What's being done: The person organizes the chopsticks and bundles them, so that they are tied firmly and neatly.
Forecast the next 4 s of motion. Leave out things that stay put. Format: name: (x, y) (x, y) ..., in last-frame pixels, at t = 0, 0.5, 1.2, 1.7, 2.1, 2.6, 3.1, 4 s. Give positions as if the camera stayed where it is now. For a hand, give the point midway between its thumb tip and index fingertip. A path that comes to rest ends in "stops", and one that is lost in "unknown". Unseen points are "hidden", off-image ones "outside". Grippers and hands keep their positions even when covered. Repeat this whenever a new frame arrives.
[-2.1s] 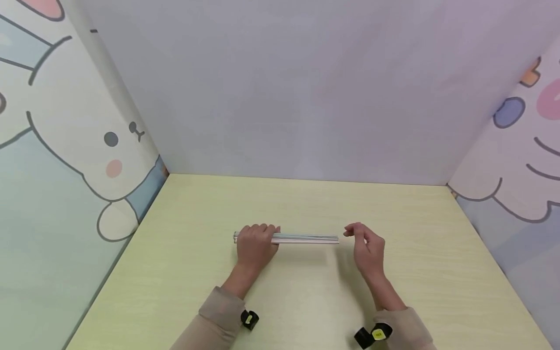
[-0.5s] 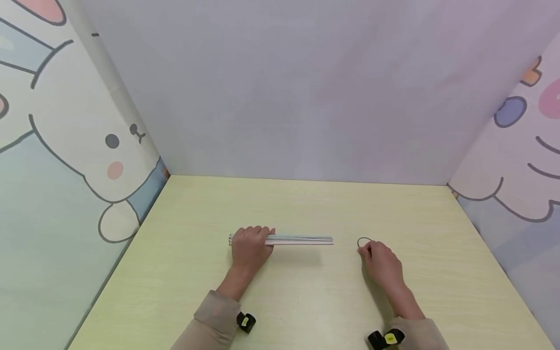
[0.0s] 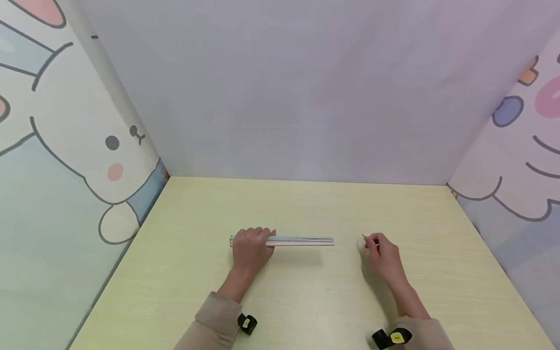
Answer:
blue elastic band: (369, 241) (353, 238) (336, 240) (323, 246) (320, 244) (312, 243) (316, 242) (318, 249)
right hand: (370, 243) (363, 239) (344, 244) (329, 264) (322, 262) (307, 266) (315, 252) (335, 247)

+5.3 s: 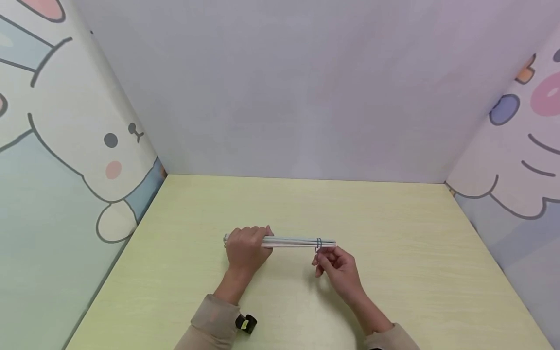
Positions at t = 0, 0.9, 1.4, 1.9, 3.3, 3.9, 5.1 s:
right hand: (318, 259) (321, 266) (316, 252) (324, 248) (325, 253) (323, 257) (322, 257)

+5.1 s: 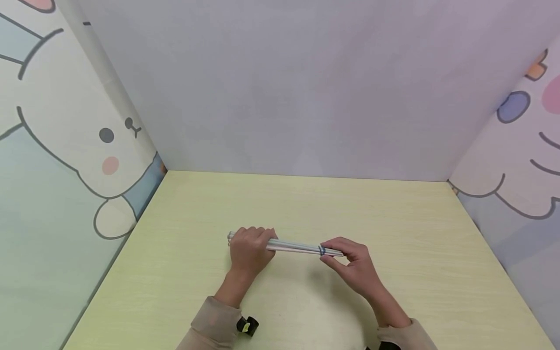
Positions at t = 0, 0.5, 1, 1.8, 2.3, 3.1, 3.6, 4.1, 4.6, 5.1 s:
blue elastic band: (322, 250) (321, 247) (322, 248) (315, 249) (317, 251) (314, 251) stops
right hand: (322, 257) (323, 254) (322, 256) (321, 256) (315, 258) (317, 258) (311, 259) stops

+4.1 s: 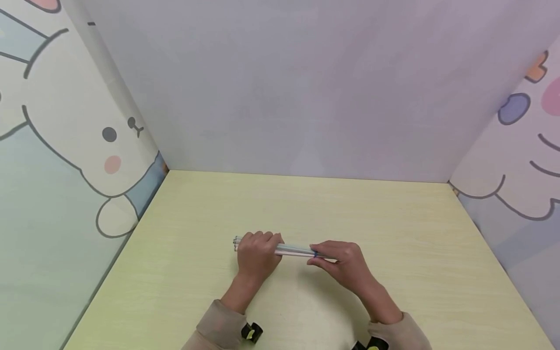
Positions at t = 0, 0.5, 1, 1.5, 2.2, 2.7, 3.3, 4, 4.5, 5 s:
blue elastic band: (315, 254) (311, 251) (311, 254) (312, 256) (308, 255) (308, 256) (303, 256) stops
left hand: (275, 243) (272, 242) (276, 244) (280, 247) (277, 246) (278, 248) (275, 248) (281, 251) (279, 248) (282, 252)
right hand: (310, 259) (312, 258) (309, 260) (303, 263) (309, 264) (301, 262) (304, 262) (295, 264) (301, 261) (295, 264)

